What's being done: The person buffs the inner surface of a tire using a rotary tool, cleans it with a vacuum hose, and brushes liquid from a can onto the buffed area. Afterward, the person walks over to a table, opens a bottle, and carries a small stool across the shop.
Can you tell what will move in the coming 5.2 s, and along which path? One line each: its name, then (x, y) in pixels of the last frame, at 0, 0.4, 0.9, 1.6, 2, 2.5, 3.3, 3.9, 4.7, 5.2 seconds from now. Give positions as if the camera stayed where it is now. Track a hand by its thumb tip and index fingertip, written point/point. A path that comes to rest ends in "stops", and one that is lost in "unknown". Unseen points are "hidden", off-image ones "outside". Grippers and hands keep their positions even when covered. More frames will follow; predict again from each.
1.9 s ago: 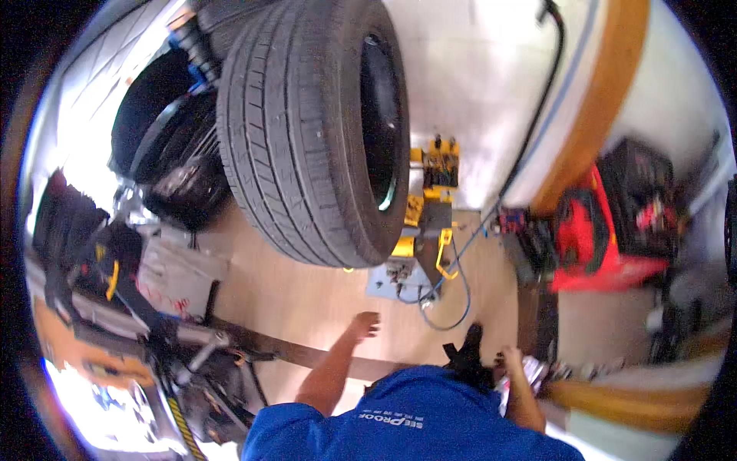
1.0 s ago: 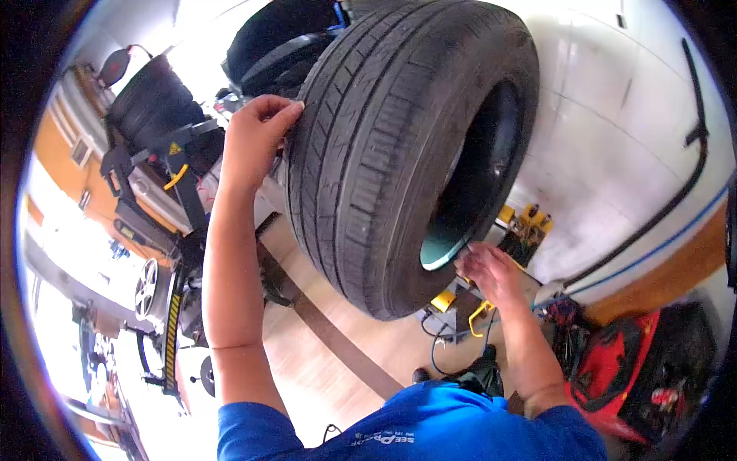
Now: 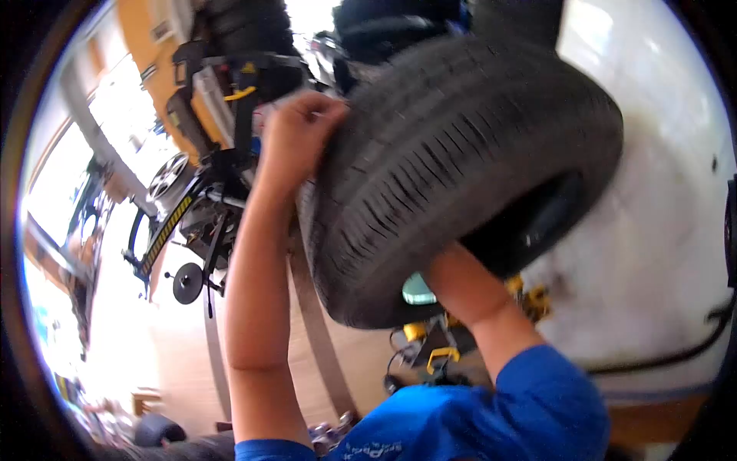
black pneumatic rotary buffing tool: (537, 295) (537, 295) (537, 295) (537, 295) (537, 295) (545, 290) (644, 336) (555, 333) (428, 453) (498, 404)
left hand: (339, 112)/(335, 110) (290, 131)/(281, 124) (248, 187)/(241, 182) (268, 250)/(253, 238) (396, 372)/(387, 369) (448, 357)/(440, 352) (437, 376)/(439, 385) (325, 404)/(337, 395) outside (501, 395)/(494, 388)
right hand: (378, 173)/(375, 165) (367, 177)/(361, 171) (563, 270)/(559, 263) (574, 235)/(573, 228) (537, 304)/(540, 284) (542, 289)/(541, 286) (694, 289)/(680, 307) (635, 289)/(623, 307) (512, 344)/(503, 355) (544, 315)/(554, 301)

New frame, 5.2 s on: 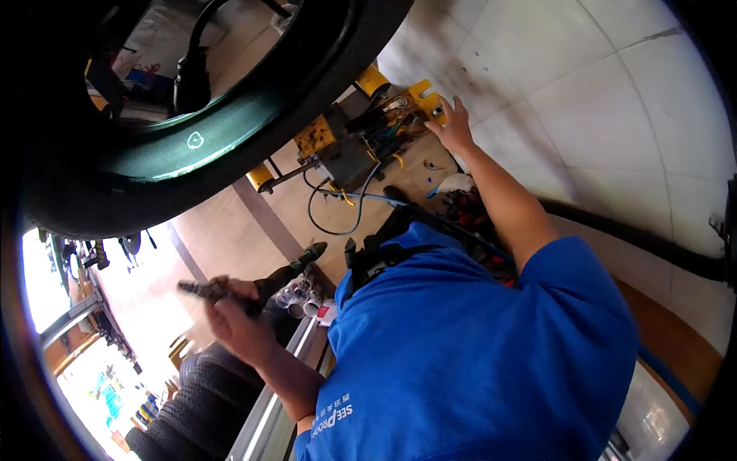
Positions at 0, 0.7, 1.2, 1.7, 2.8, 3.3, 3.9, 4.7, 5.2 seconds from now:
black pneumatic rotary buffing tool: (236, 300) (299, 281) (321, 327) (276, 341) (248, 243) (221, 127) (208, 130) stops
blue air hose with metal coupler: (363, 196) (348, 203) (360, 213) (353, 212) (360, 191) (339, 211) stops
left hand: (215, 295)/(225, 278) (294, 290)/(297, 298) (321, 333)/(320, 332) (251, 330)/(263, 313) (229, 254)/(238, 233) (232, 129)/(248, 129) (219, 115)/(219, 116) stops
right hand: (430, 121)/(446, 100) (338, 248)/(331, 223) (349, 335)/(349, 304) (302, 352)/(310, 331) (347, 171)/(334, 149) (254, 133)/(243, 117) (242, 118)/(236, 112) (225, 116)/(223, 117) (231, 116)/(227, 114)

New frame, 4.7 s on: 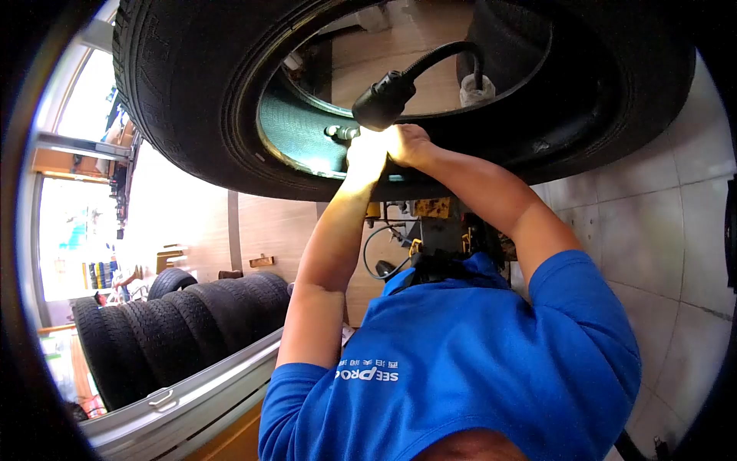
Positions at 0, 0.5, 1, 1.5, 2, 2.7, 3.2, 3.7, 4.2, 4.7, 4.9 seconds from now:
right hand: (382, 143)/(378, 140) (388, 147)/(383, 140) (390, 148)/(384, 141) (394, 149)/(389, 141) (395, 150)/(390, 142) (395, 150)/(391, 144) (392, 150)/(390, 144) (394, 151)/(392, 147) (387, 146)/(381, 140) (394, 150)/(389, 144) (397, 152)/(392, 147)

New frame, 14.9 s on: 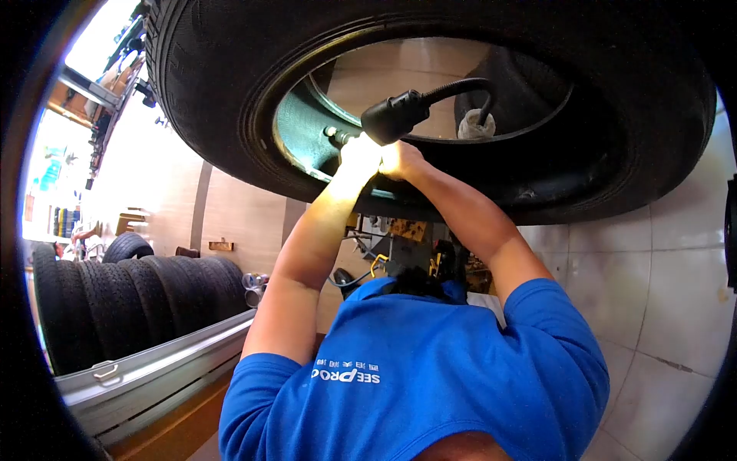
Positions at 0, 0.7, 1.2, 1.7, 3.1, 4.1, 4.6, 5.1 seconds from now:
left hand: (378, 148)/(375, 145) (381, 152)/(379, 147) (382, 156)/(380, 151) (378, 158)/(375, 157) (382, 149)/(379, 150) (380, 155)/(377, 155) stops

